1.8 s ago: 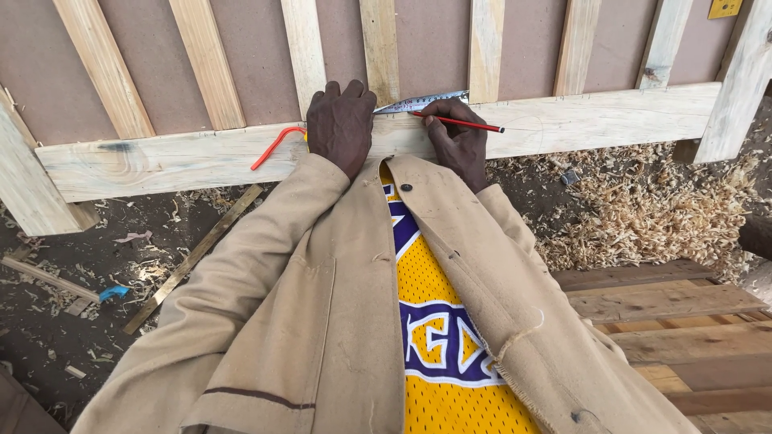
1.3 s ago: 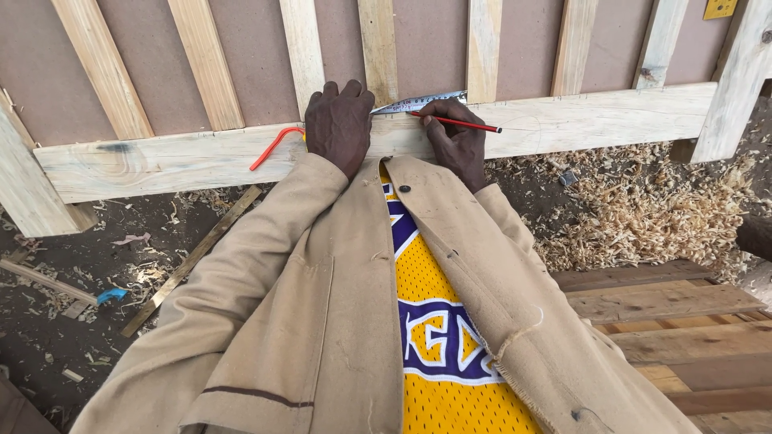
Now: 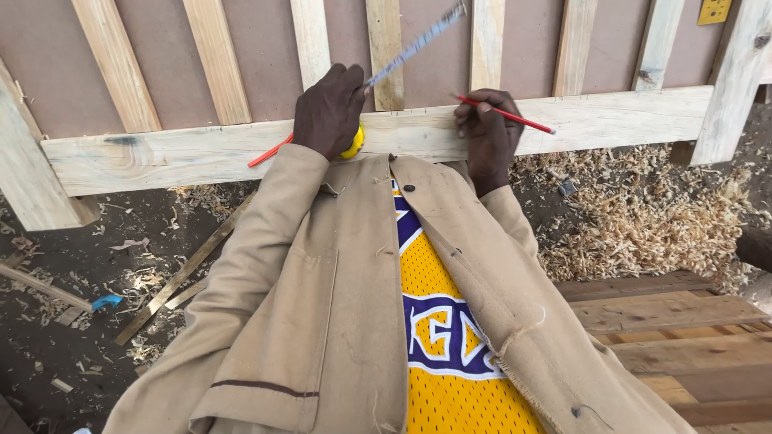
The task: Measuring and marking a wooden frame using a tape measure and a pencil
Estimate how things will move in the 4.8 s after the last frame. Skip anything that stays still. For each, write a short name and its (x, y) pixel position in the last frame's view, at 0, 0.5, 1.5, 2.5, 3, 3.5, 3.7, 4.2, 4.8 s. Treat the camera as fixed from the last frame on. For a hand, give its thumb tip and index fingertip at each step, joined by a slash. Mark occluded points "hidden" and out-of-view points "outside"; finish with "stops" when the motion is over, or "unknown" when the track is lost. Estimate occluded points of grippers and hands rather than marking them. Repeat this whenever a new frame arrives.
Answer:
yellow tape measure: (352, 142) (357, 124) (375, 111) (375, 110) (362, 110) stops
red pencil: (505, 115) (460, 111) (467, 104) (470, 103) (464, 106) (433, 113) stops
left hand: (367, 88)/(355, 96) (378, 57)/(358, 60) (413, 55)/(370, 15) (418, 56)/(373, 18) (407, 61)/(370, 19) (413, 70)/(365, 45) stops
right hand: (480, 106)/(472, 100) (431, 110)/(427, 107) (441, 106)/(435, 104) (443, 105)/(438, 103) (438, 107)/(432, 105) (409, 114)/(403, 112) stops

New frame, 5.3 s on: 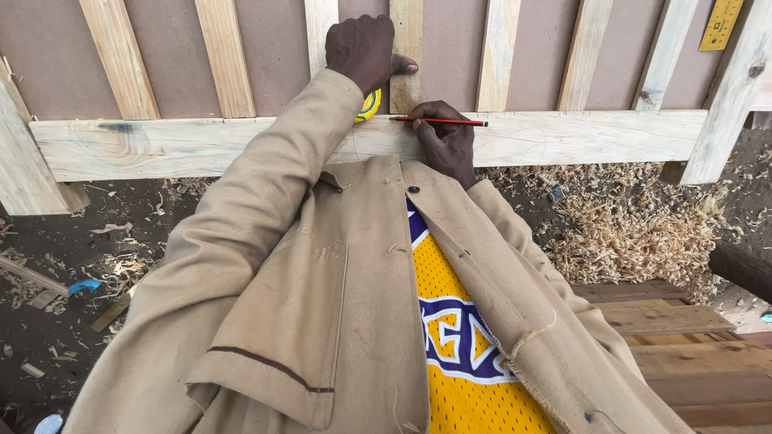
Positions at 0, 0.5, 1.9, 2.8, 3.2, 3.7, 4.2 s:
yellow tape measure: (369, 105) (370, 105) (346, 212) (248, 161) (323, 83) (244, 68) (309, 76)
red pencil: (440, 121) (441, 122) (406, 168) (453, 100) (404, 109) (431, 100) (432, 89)
pale white wooden slat: (320, 40) (320, 40) (320, 40) (320, 40) (321, 35) (242, 34) (312, 38)
left hand: (423, 70)/(377, 41) (422, 69)/(377, 44) (403, 182)/(374, 107) (270, 112)/(268, 117) (344, 21)/(298, 0) outside (323, 14)/outside
right hand: (419, 122)/(412, 120) (418, 121)/(412, 120) (383, 181)/(368, 161) (427, 96)/(429, 87) (396, 88)/(392, 89) (431, 87)/(421, 80) (430, 83)/(421, 75)

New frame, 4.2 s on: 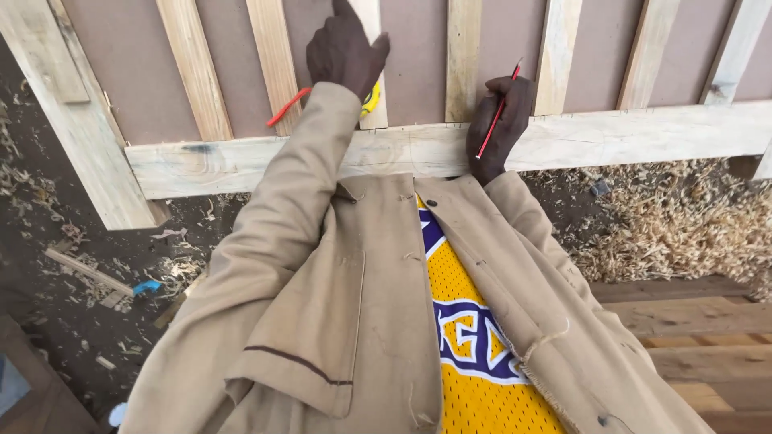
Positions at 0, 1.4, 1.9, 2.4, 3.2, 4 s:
yellow tape measure: (370, 98) hidden (367, 188) (338, 195) (318, 179) (330, 183)
red pencil: (499, 108) (497, 107) (489, 121) (489, 148) (473, 120) (468, 121)
pale white wooden slat: (370, 60) (358, 71) stops
right hand: (497, 102)/(488, 96) (495, 85)/(488, 84) (473, 103)/(463, 102) (446, 137)/(465, 140) (449, 117)/(450, 118) (444, 119)/(444, 116)

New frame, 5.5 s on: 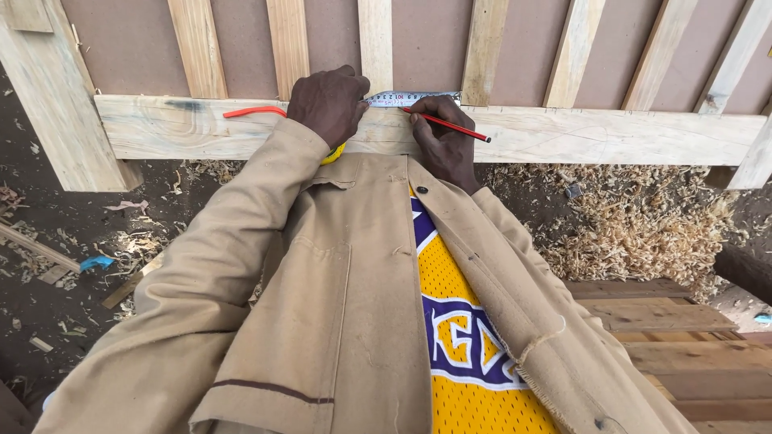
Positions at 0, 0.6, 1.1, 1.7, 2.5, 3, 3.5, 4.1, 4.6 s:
yellow tape measure: (333, 151) (330, 149) (320, 141) (328, 127) (370, 80) (370, 83) (367, 86) (354, 88) (353, 88)
red pencil: (446, 124) (448, 126) (447, 129) (443, 133) (456, 128) (456, 124) (449, 121) (411, 117) (411, 118)
pale white wooden slat: (376, 48) (376, 48) (376, 48) (376, 48) (391, 41) (393, 44) (390, 43) (389, 31) (390, 31)
left hand: (365, 106)/(353, 105) (364, 104)/(348, 108) (362, 92)/(330, 98) (327, 72)/(340, 66) (405, 19)/(375, 6) (407, 21)/(377, 8) (410, 32)/outside (399, 47)/(356, 20) (401, 46)/(355, 19)
right hand: (416, 115)/(411, 112) (417, 118)/(412, 117) (417, 121)/(413, 119) (415, 124)/(410, 122) (427, 116)/(423, 115) (427, 113)/(424, 110) (422, 111)/(416, 110) (386, 114)/(380, 113) (384, 115)/(379, 114)

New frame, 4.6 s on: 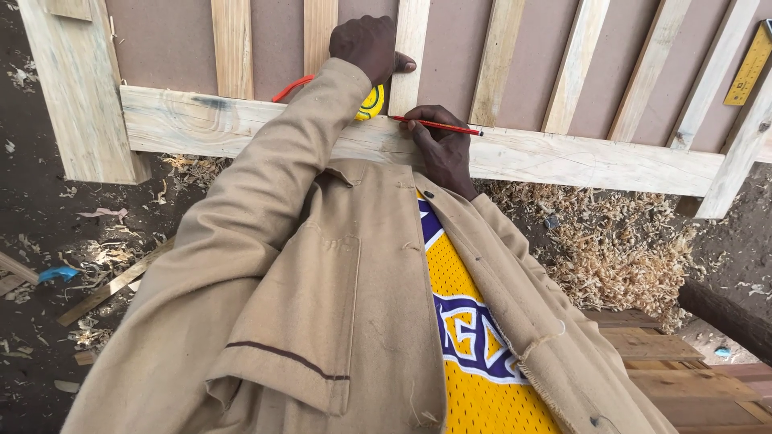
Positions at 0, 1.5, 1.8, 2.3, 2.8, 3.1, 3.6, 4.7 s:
yellow tape measure: (370, 102) (369, 104) (370, 103) (347, 138) (358, 181) (382, 183) (383, 199) (225, 117)
red pencil: (437, 125) (437, 128) (437, 129) (470, 157) (408, 181) (450, 182) (635, 196) (430, 93)
left hand: (419, 68)/(378, 41) (419, 67)/(378, 43) (419, 68)/(379, 48) (406, 73)/(379, 69) (372, 197)/(385, 110) (404, 191)/(400, 149) (408, 166)/(401, 172) (258, 86)/(253, 90)
right hand: (412, 121)/(407, 120) (413, 125)/(406, 125) (412, 126)/(406, 126) (448, 146)/(436, 140) (374, 185)/(372, 163) (398, 189)/(403, 166) (614, 168)/(586, 154) (411, 87)/(407, 75)

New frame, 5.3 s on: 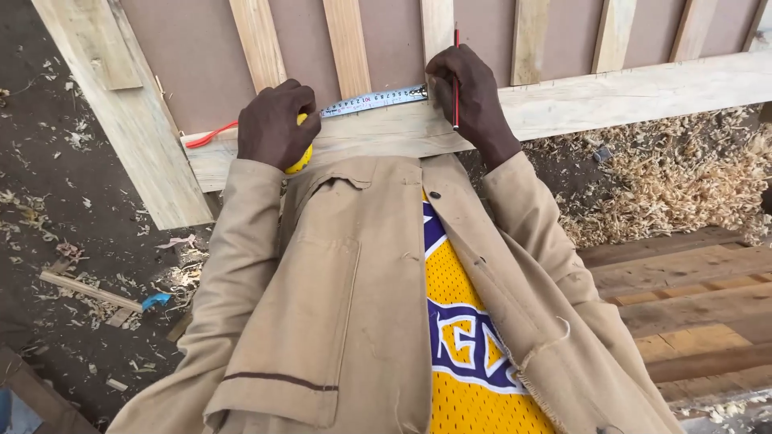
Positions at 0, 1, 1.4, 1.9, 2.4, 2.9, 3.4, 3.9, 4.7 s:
yellow tape measure: (298, 152) (298, 150) (298, 151) (307, 152) (334, 87) (340, 71) (333, 75) (334, 77) (341, 76)
red pencil: (456, 77) (486, 80) (469, 80) (459, 75) (458, 74) (461, 75) (459, 73) (457, 71) (455, 69)
left hand: (310, 118)/(305, 124) (315, 114)/(309, 120) (314, 116)/(309, 120) (317, 104)/(309, 113) (354, 14)/(317, 18) (358, 8)/(329, 1) (350, 10)/(318, 14) (347, 10)/(315, 18) (360, 8)/(329, 19)
right hand: (439, 80)/(432, 78) (449, 75)/(462, 62) (452, 80)/(448, 64) (437, 81)/(433, 64) (435, 76)/(429, 66) (438, 78)/(434, 64) (435, 71)/(431, 63) (433, 70)/(427, 60) (426, 68)/(425, 59)

